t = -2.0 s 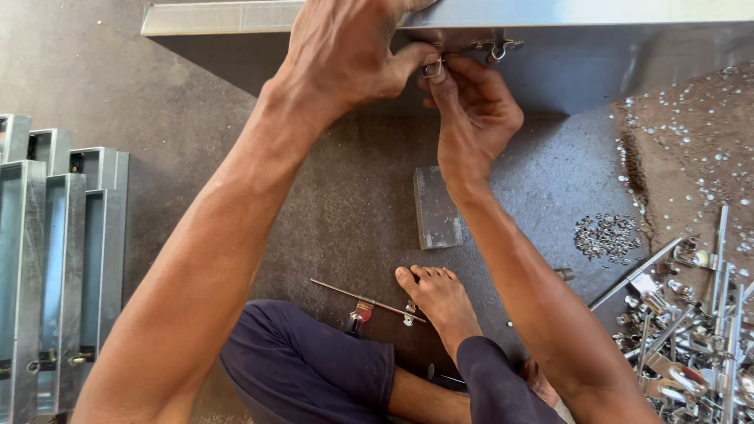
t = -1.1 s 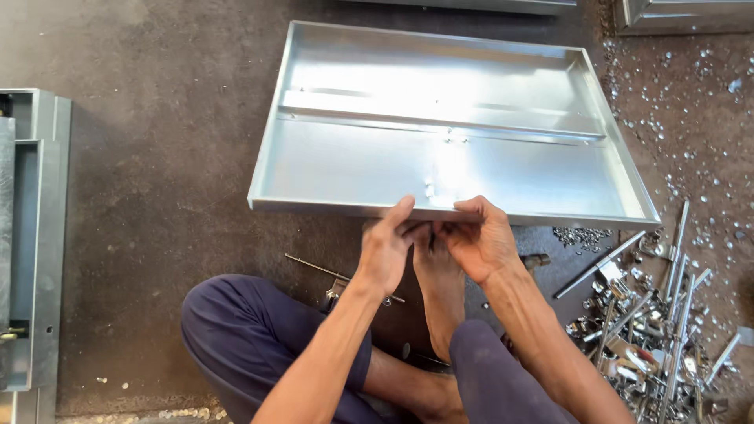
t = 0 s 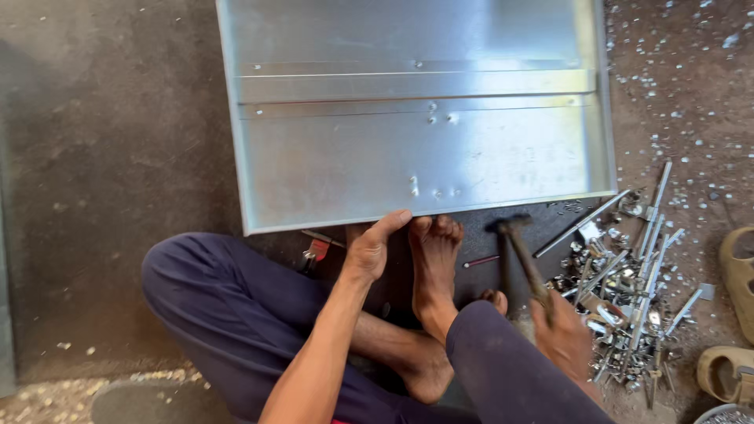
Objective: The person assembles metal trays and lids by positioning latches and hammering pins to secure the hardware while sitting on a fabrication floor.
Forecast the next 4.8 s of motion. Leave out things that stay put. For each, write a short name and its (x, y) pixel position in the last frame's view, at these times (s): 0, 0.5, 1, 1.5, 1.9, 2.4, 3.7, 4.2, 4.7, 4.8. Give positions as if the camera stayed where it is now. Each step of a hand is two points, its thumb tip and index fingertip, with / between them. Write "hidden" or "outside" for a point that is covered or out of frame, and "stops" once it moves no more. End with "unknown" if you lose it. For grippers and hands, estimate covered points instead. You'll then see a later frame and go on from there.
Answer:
sheet metal tray lid: (418, 88) (426, 90) (427, 97) (437, 94) (429, 102) (458, 50) (408, 65) (400, 56) (404, 51) (409, 51)
wooden-handled hammer: (528, 265) (465, 219) (455, 220) (650, 335) (528, 281) (501, 204) (515, 239) (434, 187) (610, 99) (645, 256)
left hand: (405, 219)/(409, 209) (401, 211)/(406, 203) (402, 217)/(398, 199) (406, 220)/(403, 205) (408, 219)/(409, 216) (399, 110)/(410, 109) (300, 155)/(276, 152) (299, 152)/(274, 142) (304, 160)/(276, 152) (303, 162)/(277, 154)
right hand: (530, 312)/(544, 299) (484, 268)/(477, 268) (476, 260)/(470, 252) (483, 288)/(480, 284) (536, 305)/(553, 316) (395, 161)/(396, 144) (524, 278)/(530, 269) (463, 223)/(459, 225) (471, 263)/(473, 269) (479, 272)/(482, 278)

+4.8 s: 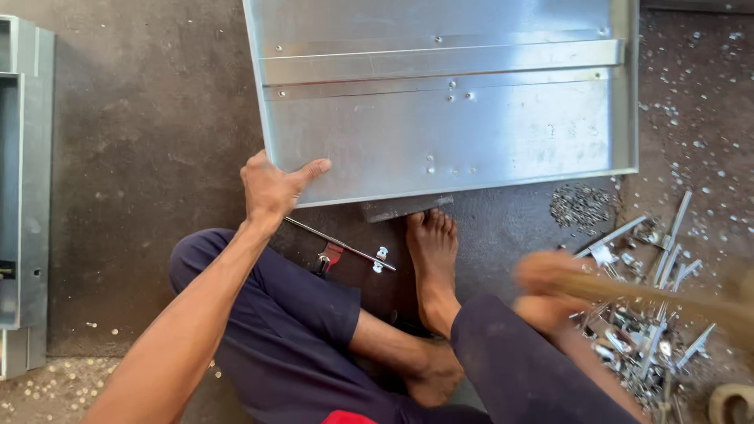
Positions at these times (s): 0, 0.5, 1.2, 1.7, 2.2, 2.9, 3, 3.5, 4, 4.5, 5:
sheet metal tray lid: (445, 66) (448, 63) (298, 98) (436, 159) (496, 134) (446, 112) stops
wooden-handled hammer: (660, 300) (523, 240) (570, 263) stops
sliding latch bolt with hasp: (337, 245) (337, 245) hidden hidden (298, 225) (301, 176) (292, 156) (413, 85) (434, 78) (412, 74) (386, 59)
small metal latch catch: hidden hidden hidden (294, 116) (376, 93) (362, 125) stops
left hand: (328, 168)/(302, 156) (327, 196)/(284, 109) unknown
right hand: (488, 292)/(490, 297) (524, 269)/(530, 280) (500, 275)/(469, 266) (536, 342)/(493, 323) (579, 279)/(556, 270) (609, 165)/(615, 157) (597, 165)/(603, 162) (572, 184)/(570, 180) (586, 135)/(590, 138) (493, 46)/(500, 58) (476, 44)/(479, 45)

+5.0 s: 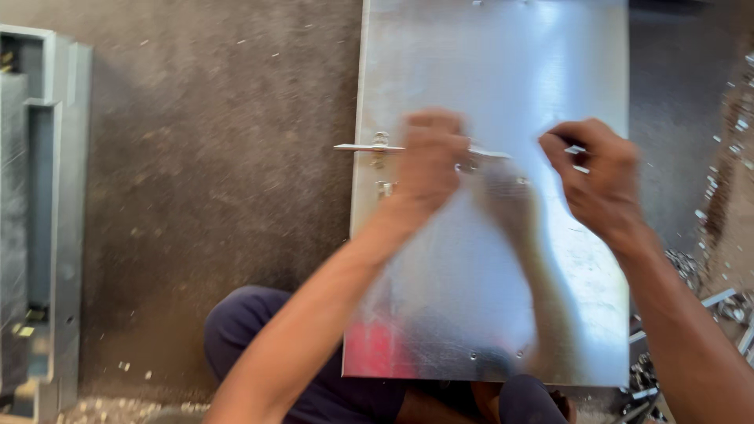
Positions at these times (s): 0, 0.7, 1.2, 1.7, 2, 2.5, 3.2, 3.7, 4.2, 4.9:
sheet metal tray lid: (492, 177) (492, 177) (492, 177) (489, 171) (474, 199) outside (471, 178) (463, 149) (440, 78) (465, 130)
wooden-handled hammer: outside outside outside outside outside outside outside outside outside (582, 356)
sliding latch bolt with hasp: (424, 151) (411, 147) (423, 143) (419, 150) (404, 170) hidden (512, 353) (517, 332) (468, 240) (464, 312)
small metal latch catch: (386, 190) (386, 190) (386, 190) (386, 190) (382, 206) hidden hidden hidden hidden hidden
left hand: (469, 145)/(479, 144) (452, 150)/(453, 138) (382, 127)/(377, 107) (370, 198)/(359, 166) (367, 265)/(371, 180) unknown
right hand: (537, 131)/(540, 129) (473, 139)/(473, 131) (480, 160)/(493, 141) (474, 166)/(493, 141) (453, 190)/(450, 164) unknown

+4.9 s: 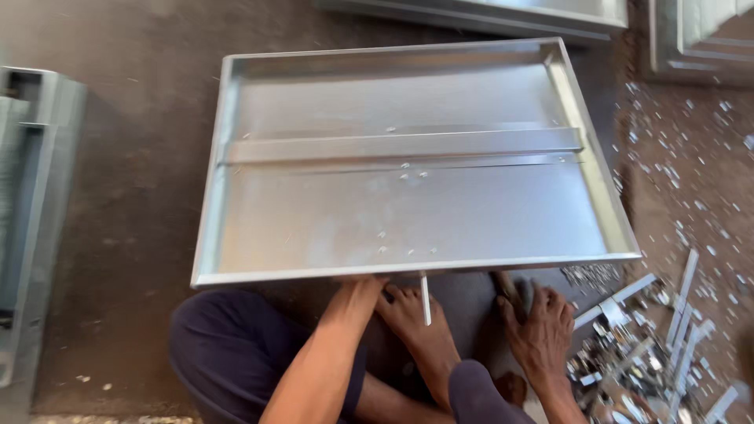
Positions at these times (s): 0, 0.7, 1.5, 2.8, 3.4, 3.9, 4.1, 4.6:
sheet metal tray lid: (406, 153) (388, 173) (386, 152) (423, 138) (421, 128) (429, 125) (431, 131) (435, 130)
wooden-handled hammer: (514, 300) (510, 305) (457, 209) (556, 199) (537, 185) (466, 194) (569, 216) (529, 251)
sliding latch bolt with hasp: (425, 299) (429, 308) (428, 285) (440, 286) (443, 264) stops
left hand: (365, 214)/(381, 209) (370, 219)/(387, 214) (367, 203)/(385, 197) (392, 217)/(411, 213) (425, 262)/(451, 199) (403, 222)/(444, 191) (404, 216)/(447, 189) (402, 231)/(451, 195)
right hand: (500, 293)/(529, 275) (539, 367)/(537, 345) (486, 263)/(484, 273) (533, 263)/(548, 262) (509, 257)/(525, 252) (488, 245)/(484, 255) (531, 254)/(510, 257) (524, 278)/(511, 286)

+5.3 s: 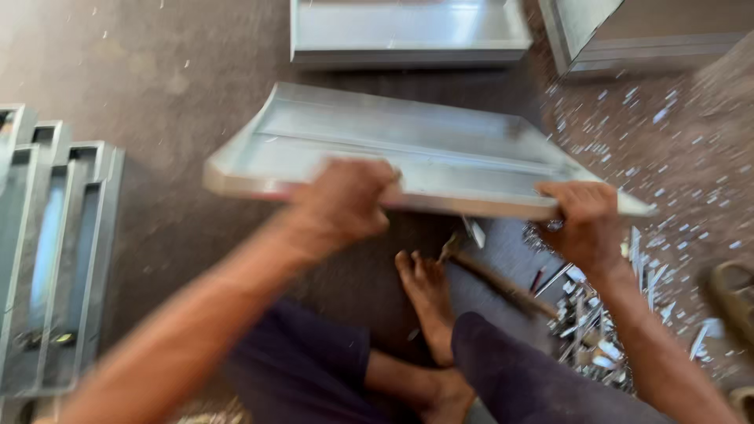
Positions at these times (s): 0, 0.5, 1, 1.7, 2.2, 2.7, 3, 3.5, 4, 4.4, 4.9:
sheet metal tray lid: (412, 153) outside outside (398, 7) outside outside stops
sheet metal tray lid: hidden hidden hidden hidden hidden outside outside outside (398, 117) (395, 126) (393, 119)
steel anvil block: hidden (392, 166) (392, 166) (392, 166) (392, 166) (392, 166) (392, 166) hidden hidden hidden (386, 222)
sliding latch bolt with hasp: (472, 232) outside hidden hidden hidden hidden hidden hidden hidden hidden hidden
left hand: (378, 199)/(398, 178) outside (337, 13)/outside (323, 41)/(322, 36) (326, 51)/(322, 37) (402, 74)/(404, 73) outside outside (374, 181)/(396, 162) (318, 150)/(331, 157) (319, 132)/(323, 143)
right hand: (528, 218)/(561, 185) (417, 247)/(416, 230) (470, 13)/outside (496, 52)/(501, 47) (503, 50)/(497, 44) outside outside outside (479, 122)/(486, 108) (402, 189)/(397, 149) (395, 234)/(383, 192)

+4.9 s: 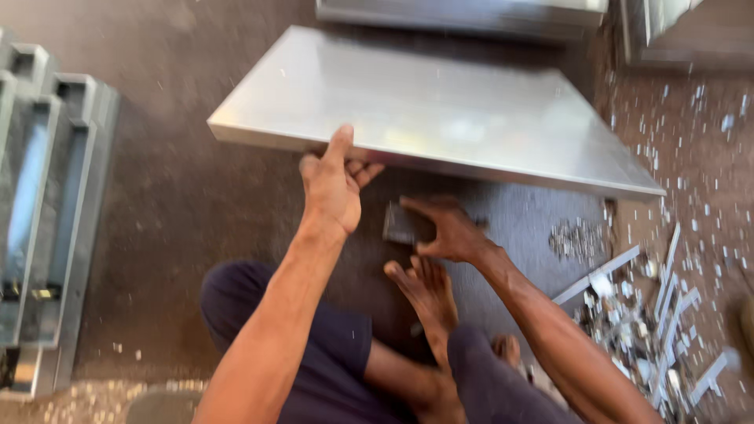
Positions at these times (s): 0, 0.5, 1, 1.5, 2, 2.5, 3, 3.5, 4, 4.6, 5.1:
sheet metal tray lid: (430, 115) (428, 149) (406, 157) stops
wooden-handled hammer: (481, 226) (481, 226) (481, 226) (481, 226) (481, 226) (481, 226) (481, 226) (565, 301) (595, 350) (598, 344) (588, 352)
dark red punch: hidden (511, 268) (539, 389) (539, 389) (539, 389) (539, 389) (539, 389) (539, 389) (539, 389) (539, 389) hidden
handful of small latch brackets: hidden hidden hidden hidden (573, 291) (568, 306) (572, 303) (535, 286) (551, 283) (547, 286) (562, 293)
left hand: (347, 134)/(350, 144) (370, 245)/(367, 240) (558, 318)/(568, 314) (590, 313)/(590, 304) (589, 273)/(593, 282) (585, 320)/(583, 303) (597, 315)/(605, 295) (550, 288)/(561, 281) (553, 290)/(552, 285) (552, 276)/(558, 276) (578, 286)/(574, 285)
right hand: (416, 246)/(409, 199) (531, 255)/(530, 255) (636, 300)/(643, 286) (652, 277)/(648, 266) (624, 306)/(632, 294) (631, 331)/(633, 320) (657, 333)/(659, 322) (565, 303)/(570, 290) (583, 380)/(588, 369) (591, 387)/(605, 373) (618, 339)/(620, 338)

